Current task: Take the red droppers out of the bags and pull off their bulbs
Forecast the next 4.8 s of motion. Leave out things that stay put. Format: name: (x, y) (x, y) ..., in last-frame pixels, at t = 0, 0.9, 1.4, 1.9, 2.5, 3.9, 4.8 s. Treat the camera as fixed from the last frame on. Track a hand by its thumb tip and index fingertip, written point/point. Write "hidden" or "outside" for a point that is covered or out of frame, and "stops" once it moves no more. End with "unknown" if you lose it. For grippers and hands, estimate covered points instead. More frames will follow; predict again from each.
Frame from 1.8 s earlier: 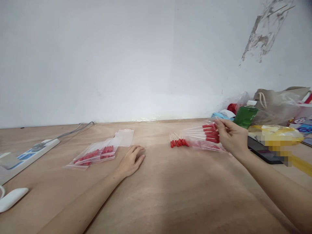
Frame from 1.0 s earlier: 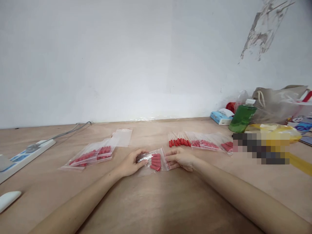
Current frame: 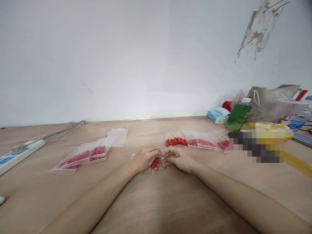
bunch of red-bulb droppers: hidden hidden hidden hidden (155, 160) (171, 144) (161, 139)
left hand: (158, 154)/(161, 158) (162, 161)/(160, 167) (155, 154)/(158, 154) (145, 166)/(150, 154) (145, 169)/(148, 153) (145, 168)/(149, 156) (144, 169)/(149, 157)
right hand: (164, 161)/(163, 157) (165, 160)/(167, 165) (167, 165)/(165, 166) (160, 160)/(157, 160) (156, 164)/(157, 159) (173, 139)/(174, 138) (159, 143)/(159, 143)

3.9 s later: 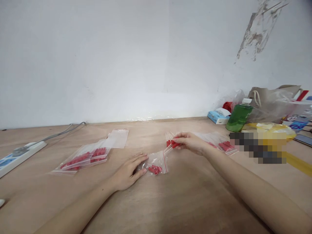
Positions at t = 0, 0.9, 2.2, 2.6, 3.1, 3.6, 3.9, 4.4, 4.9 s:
clear zip bag of red droppers: (153, 164) (152, 165) (152, 166) (153, 167) (155, 167) (151, 169) (152, 169) (142, 171) (119, 135)
bunch of red-bulb droppers: (172, 146) (162, 140) stops
bunch of red-bulb droppers: (152, 169) (152, 169) (153, 169) (155, 168) (165, 159) (182, 126) (169, 133) (173, 138) (174, 140)
left hand: (145, 170)/(150, 157) (145, 170)/(150, 159) (148, 167)/(150, 155) (147, 164)/(150, 156) (146, 173)/(151, 157) (148, 169)/(153, 157) (151, 176)/(157, 162) (139, 163)/(138, 157) (118, 134)/(116, 126)
right hand: (173, 140)/(175, 139) (160, 144)/(160, 144) (159, 177)/(161, 170) (162, 175)/(160, 171) (170, 160)/(166, 159) (188, 127)/(186, 125) (171, 136)/(169, 136) (171, 140)/(174, 141) (197, 149)/(195, 148)

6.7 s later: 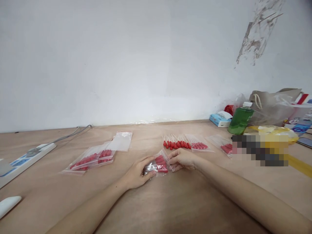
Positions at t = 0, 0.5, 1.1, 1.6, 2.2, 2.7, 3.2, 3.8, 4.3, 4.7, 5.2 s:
clear zip bag of red droppers: (156, 165) (154, 168) (150, 170) (151, 170) (151, 171) (154, 166) stops
bunch of red-bulb droppers: hidden hidden hidden hidden hidden hidden (154, 164) (162, 159) (182, 130) (156, 137) (160, 144)
left hand: (155, 172)/(158, 157) (157, 161)/(163, 157) (158, 163)/(161, 164) (158, 165)/(159, 167) (157, 163)/(160, 162) (149, 168)/(151, 153) (147, 169)/(149, 159) (147, 169)/(148, 159) (144, 165)/(148, 161) (145, 167)/(149, 162) (146, 168)/(150, 162)
right hand: (168, 164)/(166, 162) (163, 166)/(165, 157) (164, 169)/(160, 168) (165, 165)/(165, 169) (167, 167)/(163, 169) (159, 170)/(158, 165) (157, 175)/(158, 166) (164, 159)/(163, 158) (186, 128)/(184, 127) (157, 140)/(155, 141) (159, 145)/(162, 145)

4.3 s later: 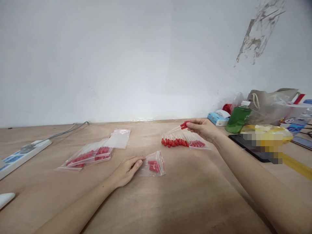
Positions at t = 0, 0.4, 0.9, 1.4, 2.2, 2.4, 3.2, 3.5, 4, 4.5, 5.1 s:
clear zip bag of red droppers: (150, 165) (150, 164) (150, 165) (152, 165) (155, 169) (156, 169) (159, 169) (157, 169) (155, 170) stops
bunch of red-bulb droppers: (180, 127) (154, 135) (158, 141) stops
bunch of red-bulb droppers: (151, 166) (151, 166) (151, 166) (151, 166) (159, 166) (160, 167) (166, 159) (175, 153) (177, 129) (173, 137) (174, 138)
left hand: (141, 162)/(146, 158) (143, 163)/(147, 159) (143, 165)/(147, 159) (145, 166)/(148, 157) (150, 170)/(152, 159) (149, 170)/(152, 158) (150, 170)/(156, 159) (149, 171)/(155, 160) (147, 179)/(153, 162) stops
right hand: (184, 126)/(182, 124) (155, 138)/(153, 138) (157, 142)/(160, 143) (165, 165)/(162, 163) (167, 173)/(164, 168) (167, 173)/(166, 170) (166, 158)/(168, 158) (177, 150)/(178, 148) (181, 132)/(176, 130) (170, 141)/(168, 133) (172, 139)/(170, 140)

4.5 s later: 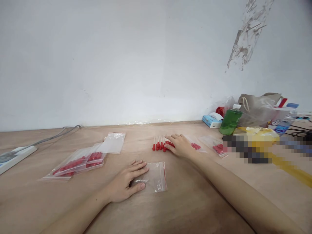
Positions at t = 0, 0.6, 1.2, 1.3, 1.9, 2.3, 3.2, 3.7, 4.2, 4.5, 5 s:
clear zip bag of red droppers: (152, 177) (152, 177) (152, 176) (152, 177) (155, 176) (150, 179) (114, 143) stops
clear zip bag of red droppers: (195, 145) (195, 145) (195, 145) (195, 145) (195, 145) (195, 145) (202, 131) (155, 181) (149, 172) (151, 173) (154, 175)
bunch of red-bulb droppers: (170, 141) (170, 142) (175, 141) (175, 142) (176, 143) (176, 143) (176, 143) hidden hidden hidden hidden
right hand: (166, 145)/(165, 137) (168, 143)/(167, 144) (177, 139)/(174, 138) (175, 142)/(174, 141) (170, 193)/(158, 177) (179, 162)/(175, 159) (204, 136)/(203, 134) (168, 176)/(156, 176) (161, 167)/(166, 175) (161, 166)/(163, 173) (159, 168)/(165, 174)

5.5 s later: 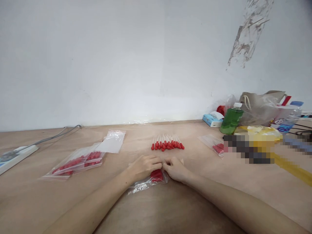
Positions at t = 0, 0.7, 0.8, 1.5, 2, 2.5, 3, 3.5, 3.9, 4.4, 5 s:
clear zip bag of red droppers: (149, 178) (147, 175) (150, 173) (148, 172) (149, 171) (150, 172) (149, 172) (148, 171) (149, 170) (148, 172) (146, 172)
bunch of red-bulb droppers: hidden hidden hidden hidden (156, 167) (157, 166) (161, 164) (186, 129) (180, 142) stops
left hand: (159, 167)/(160, 171) (152, 161)/(161, 157) (151, 167)/(158, 157) (148, 179)/(152, 163) (148, 179)/(151, 165) (147, 180)/(151, 165) (147, 180)/(150, 166) (147, 180)/(151, 166) (147, 180)/(151, 167) (147, 181)/(151, 165) (145, 179)/(150, 164)
right hand: (163, 164)/(165, 172) (165, 167)/(160, 168) (165, 167)/(159, 169) (158, 182)/(158, 170) (159, 179)/(160, 168) (158, 167)/(161, 164) (164, 166)/(166, 160) (191, 132)/(189, 129) (181, 146)/(177, 142) (178, 151)/(178, 148) (157, 181)/(157, 170)

